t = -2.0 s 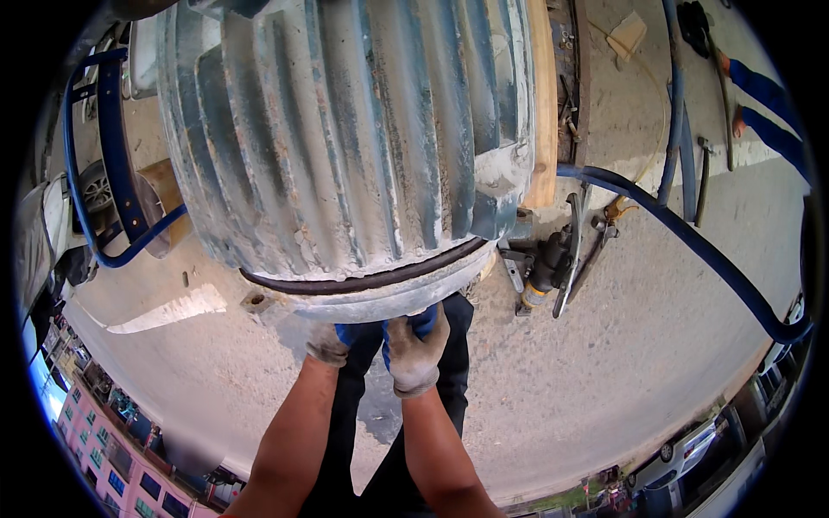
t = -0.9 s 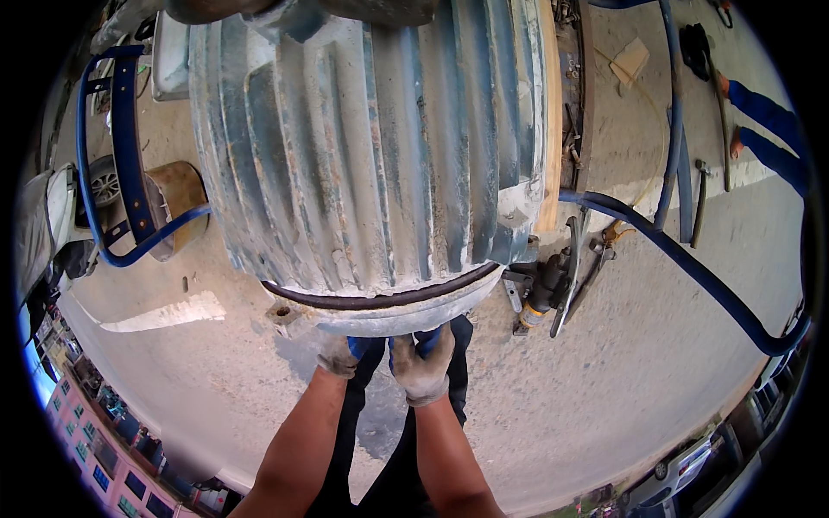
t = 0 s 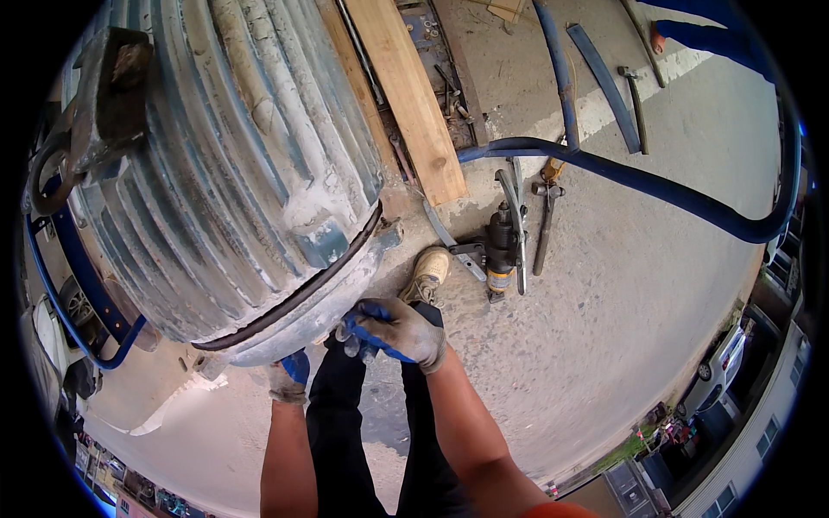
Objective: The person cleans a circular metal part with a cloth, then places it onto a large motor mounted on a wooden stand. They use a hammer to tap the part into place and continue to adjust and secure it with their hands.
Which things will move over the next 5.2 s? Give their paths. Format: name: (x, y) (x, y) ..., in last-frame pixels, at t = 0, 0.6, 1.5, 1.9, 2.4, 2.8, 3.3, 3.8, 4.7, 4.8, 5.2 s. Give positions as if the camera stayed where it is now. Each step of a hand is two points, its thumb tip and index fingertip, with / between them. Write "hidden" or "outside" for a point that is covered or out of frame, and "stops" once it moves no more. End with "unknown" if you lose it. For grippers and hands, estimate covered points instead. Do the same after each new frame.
round gray motor end cover: (308, 317) (338, 277) stops
left hand: (289, 336)/(280, 315) (175, 437)/(177, 395) (317, 289)/(343, 205) (311, 286)/(331, 201) (318, 291)/(338, 203) (314, 290)/(332, 204) (316, 290)/(329, 204) (323, 293)/(336, 208) (319, 298)/(339, 212) (317, 300)/(334, 214) (303, 313)/(310, 229)
right hand: (360, 323)/(355, 306) (449, 96)/(448, 95) (307, 281)/(315, 264) (310, 278)/(321, 260) (298, 269)/(303, 251) (296, 266)/(302, 249) (308, 273)/(316, 256) (306, 273)/(318, 251) (307, 277)/(314, 256) (306, 276)/(313, 255) (370, 226)/(373, 219)

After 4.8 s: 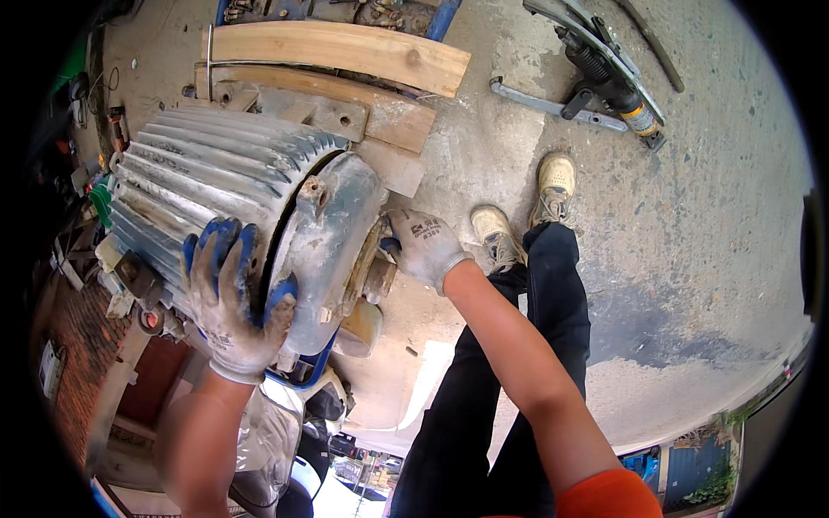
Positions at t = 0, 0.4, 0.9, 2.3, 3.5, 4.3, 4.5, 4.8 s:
long steel bolt: hidden hidden (350, 7) (368, 277) (365, 276) (360, 270) stops
left hand: (288, 289)/(243, 233) (300, 301)/(255, 246) (317, 303)/(274, 251) (241, 199)/(213, 152) (273, 225)/(245, 183) (284, 224)/(247, 181) (286, 221)/(247, 178) (285, 232)/(245, 187)
right hand: (394, 243)/(395, 219) (405, 166)/(415, 154) (371, 6)/(375, 6) (378, 287)/(386, 276) (369, 286)/(375, 271) (370, 275)/(377, 267) (367, 264)/(365, 261) (366, 270)/(372, 263)

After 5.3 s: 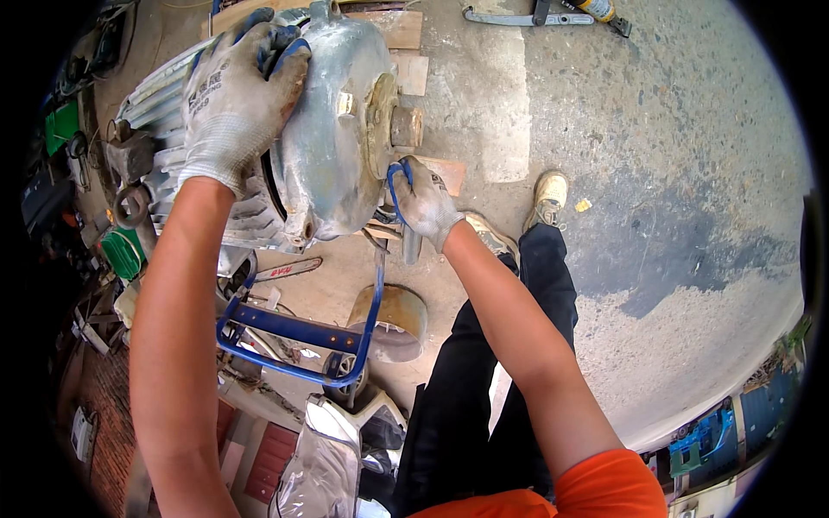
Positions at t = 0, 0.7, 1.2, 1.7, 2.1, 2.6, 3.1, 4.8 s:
left hand: (299, 53)/(271, 28) (306, 48)/(282, 25) (298, 70)/(287, 3) (321, 69)/(297, 5) (315, 89)/(288, 18) (326, 71)/(300, 36) (339, 75)/(315, 40) (347, 185)/(301, 157)
right hand: (393, 168)/(398, 175) (399, 161)/(394, 178) (401, 155)/(390, 173) (402, 154)/(392, 160) (437, 166)/(426, 174) (405, 150)/(408, 149) (522, 145)/(521, 152) unknown

